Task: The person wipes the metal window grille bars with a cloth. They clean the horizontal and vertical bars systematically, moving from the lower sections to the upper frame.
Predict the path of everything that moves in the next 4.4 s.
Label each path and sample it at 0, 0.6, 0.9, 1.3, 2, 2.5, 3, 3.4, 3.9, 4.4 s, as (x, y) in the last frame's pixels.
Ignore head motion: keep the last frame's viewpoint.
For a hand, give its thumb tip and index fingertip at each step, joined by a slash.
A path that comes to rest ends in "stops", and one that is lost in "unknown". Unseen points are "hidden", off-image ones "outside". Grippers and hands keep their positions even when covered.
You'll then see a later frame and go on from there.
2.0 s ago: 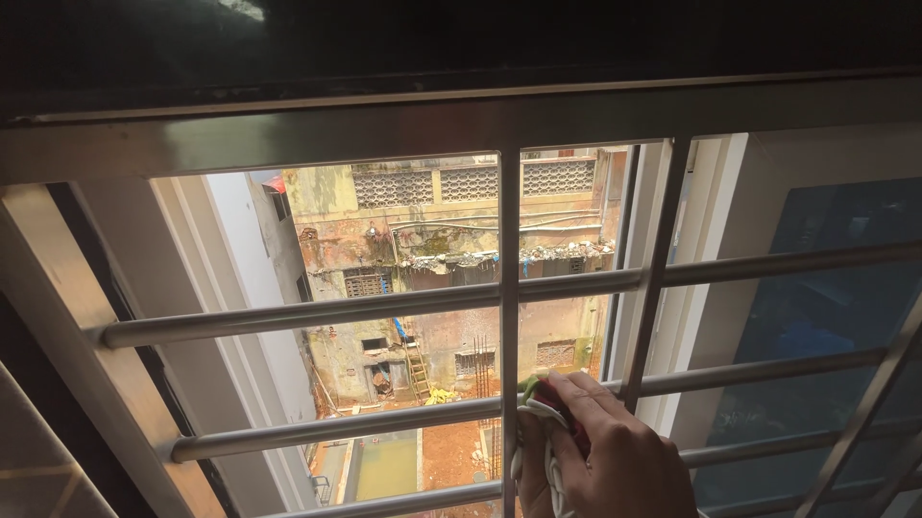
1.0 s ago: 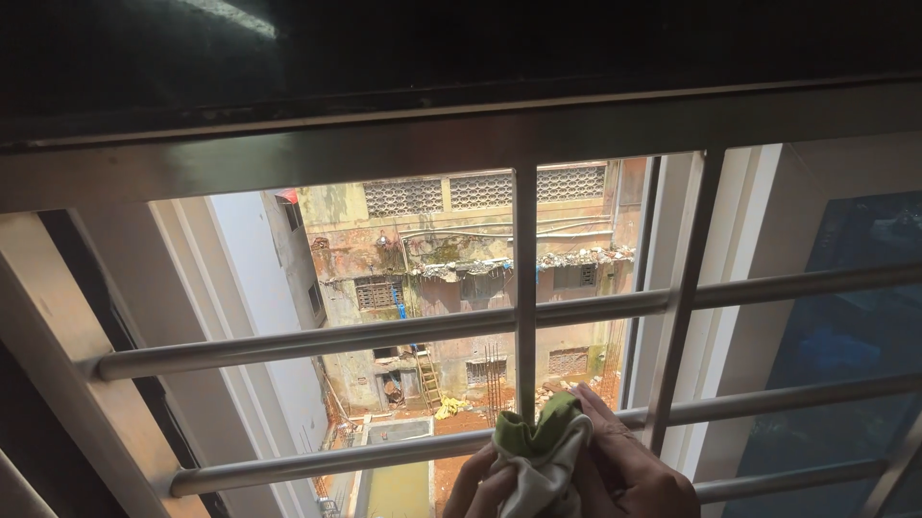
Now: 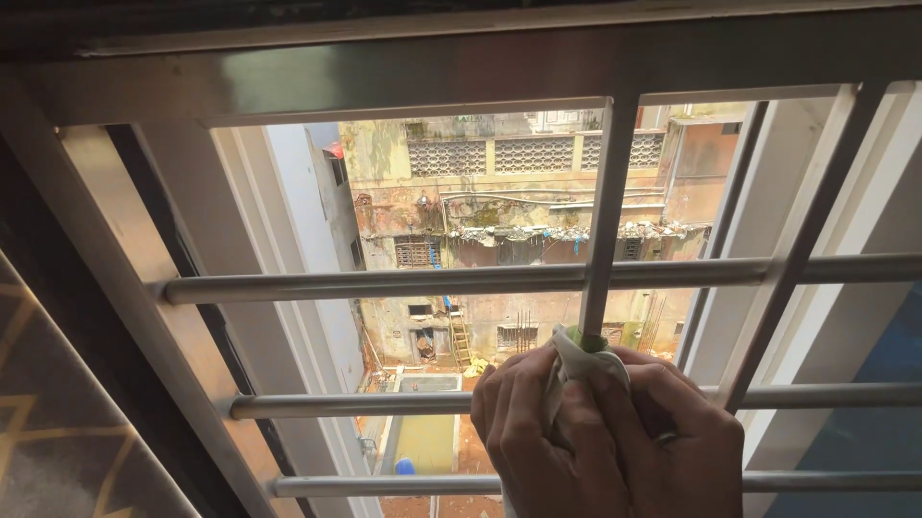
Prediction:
white cloth with green and red patches: (579, 367) (583, 427) (599, 427) (582, 419) (606, 433) (616, 418) (626, 393) (637, 400) (646, 452) (722, 286)
left hand: (570, 384)/(556, 349) (597, 468)/(563, 412) (652, 497)/(579, 424) (630, 504)/(561, 437) unknown
right hand: (603, 383)/(593, 369) (611, 445)/(603, 427) (636, 425)/(636, 390) (608, 393)/(615, 360) (591, 396)/(611, 381) (597, 458)/(631, 381) (635, 415)/(642, 346) (650, 428)/(669, 359) (700, 426)/(657, 437) (768, 279)/(814, 223)

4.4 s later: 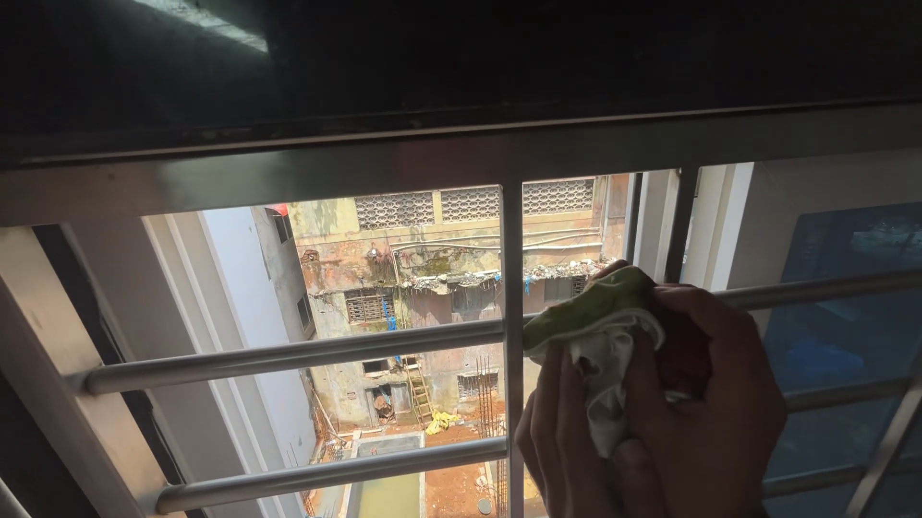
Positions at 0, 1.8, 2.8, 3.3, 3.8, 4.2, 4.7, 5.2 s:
white cloth with green and red patches: (605, 345) (555, 381) (581, 344) (513, 392) (505, 290) (501, 177) (505, 174) (550, 175)
right hand: (634, 341)/(659, 296) (576, 369)/(557, 300) (591, 389)/(601, 304) (549, 425)/(559, 369) (530, 327)/(545, 270) (527, 209)/(538, 142) (553, 191)/(548, 136) (580, 199)/(580, 144)

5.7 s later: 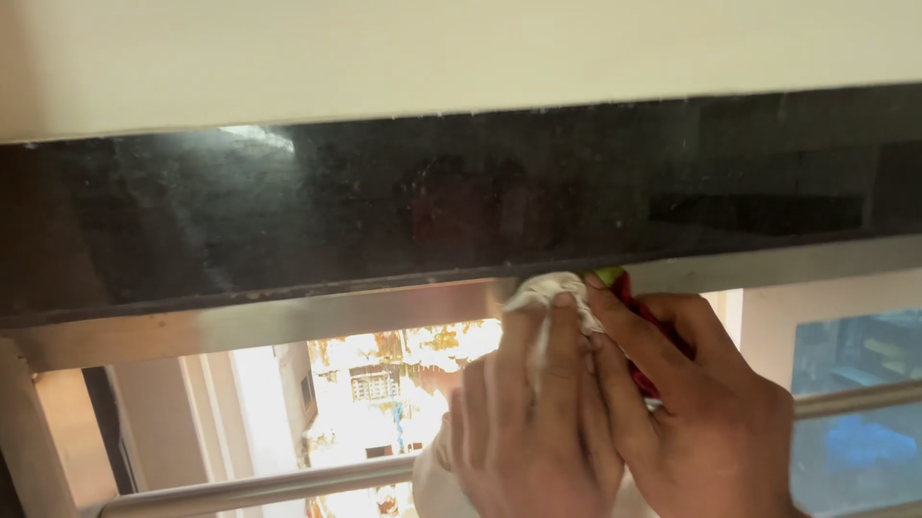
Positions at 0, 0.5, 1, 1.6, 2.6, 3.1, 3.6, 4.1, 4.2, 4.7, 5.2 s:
white cloth with green and red patches: (562, 309) (601, 287) (637, 293) (642, 311) (660, 355) (673, 361) (690, 367) (694, 409) (697, 413) (675, 420) (660, 451)
left hand: (582, 357)/(556, 300) (628, 336)/(606, 278) (654, 330)/(643, 280) (659, 356)/(638, 316) (688, 392)/(657, 355) (692, 366)/(640, 323) (718, 383)/(674, 340) (734, 425)/(675, 376) (733, 427)/(675, 378) (749, 469)/(712, 421) (739, 514)/(721, 474)
right hand: (604, 349)/(597, 291) (644, 332)/(636, 275) (679, 343)/(681, 279) (688, 354)/(683, 296) (712, 367)/(714, 333) (719, 355)/(712, 322) (729, 376)/(719, 345) (737, 413)/(733, 381) (736, 416)/(732, 386) (737, 450)/(727, 415) (746, 508)/(735, 477)

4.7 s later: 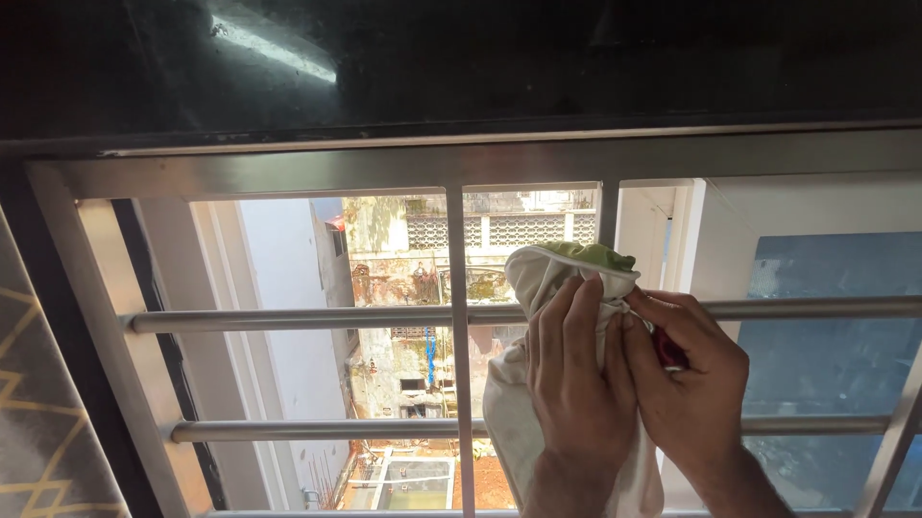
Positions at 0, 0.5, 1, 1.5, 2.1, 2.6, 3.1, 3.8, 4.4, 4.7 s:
white cloth with green and red patches: (576, 288) (564, 313) (590, 371) (578, 329) (593, 286) (600, 350) (603, 384) (600, 414) (584, 418) (596, 399)
left hand: (615, 317)/(590, 278) (612, 359)/(596, 322) (608, 381)/(582, 344) (595, 321)/(559, 294) (590, 296)/(563, 258) (601, 379)/(586, 341) (590, 397)/(578, 369) (605, 419)/(586, 396) (615, 448)/(590, 418) (597, 405)/(572, 373)
right hand: (632, 322)/(628, 293) (629, 364)/(624, 340) (628, 390)/(620, 358) (615, 327)/(611, 287) (634, 272)/(633, 245) (625, 363)/(623, 333) (619, 395)/(626, 359) (622, 421)/(628, 395) (621, 442)/(629, 430) (622, 405)/(625, 385)

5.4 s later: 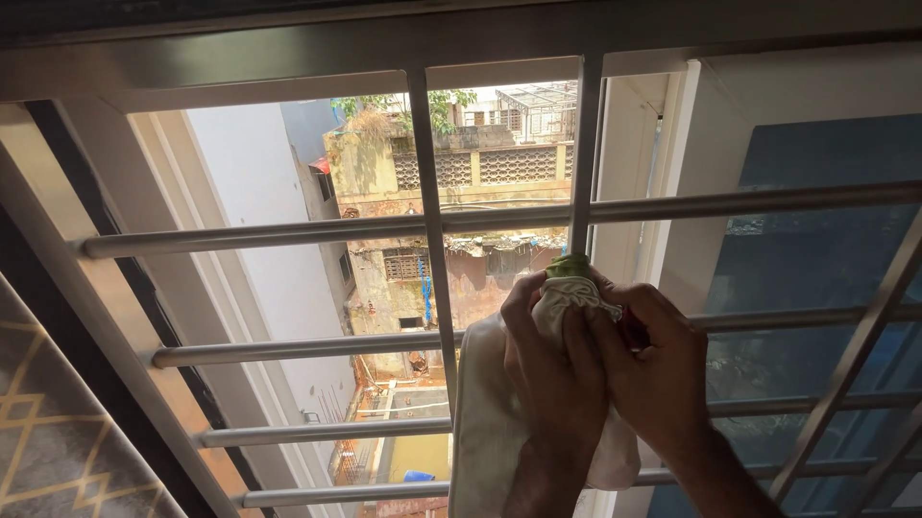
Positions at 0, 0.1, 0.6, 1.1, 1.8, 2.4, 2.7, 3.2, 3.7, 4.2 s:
white cloth with green and red patches: (565, 305) (566, 307) (556, 325) (533, 334) (535, 359) (546, 393) (557, 384) (547, 376) (542, 407) (540, 411)
left hand: (568, 304)/(542, 272) (569, 310)/(542, 279) (574, 339)/(544, 303) (566, 371)/(546, 333) (571, 394)/(555, 358) (557, 412)/(539, 383) (563, 376)/(543, 352) (563, 362)/(542, 367) (562, 385)/(546, 398) (549, 407)/(539, 406)
right hand: (595, 311)/(598, 295) (595, 317)/(598, 302) (593, 344)/(596, 324) (582, 374)/(582, 347) (584, 391)/(585, 362) (581, 419)/(580, 382) (585, 382)/(584, 357) (587, 378)/(583, 350) (582, 405)/(578, 382) (578, 422)/(570, 409)

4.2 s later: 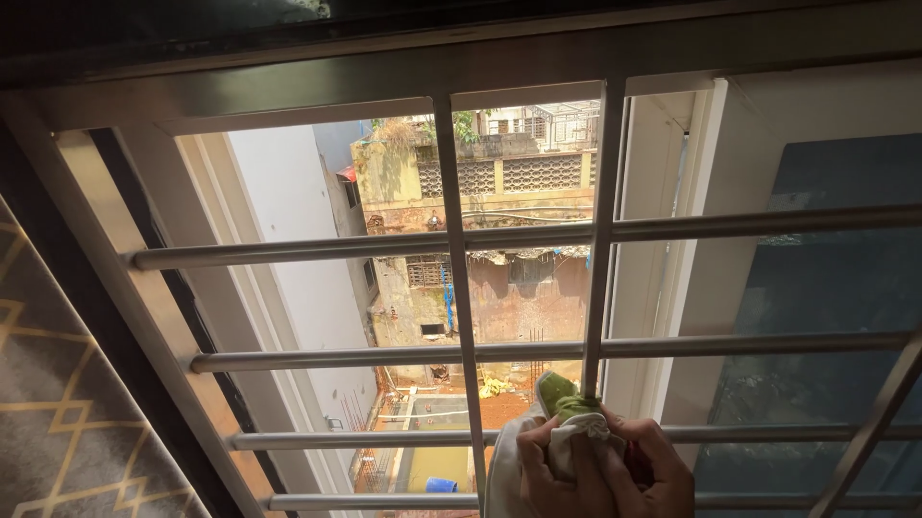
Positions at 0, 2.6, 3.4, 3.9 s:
white cloth with green and red patches: (565, 429) (540, 264) (438, 80) (389, 90)
left hand: (574, 426)/(565, 424) (523, 258)/(488, 249) (438, 136)/(410, 69) (409, 159)/(383, 115)
right hand: (605, 442)/(596, 428) (582, 269)/(597, 243) (452, 103)/(467, 36) (423, 147)/(397, 67)

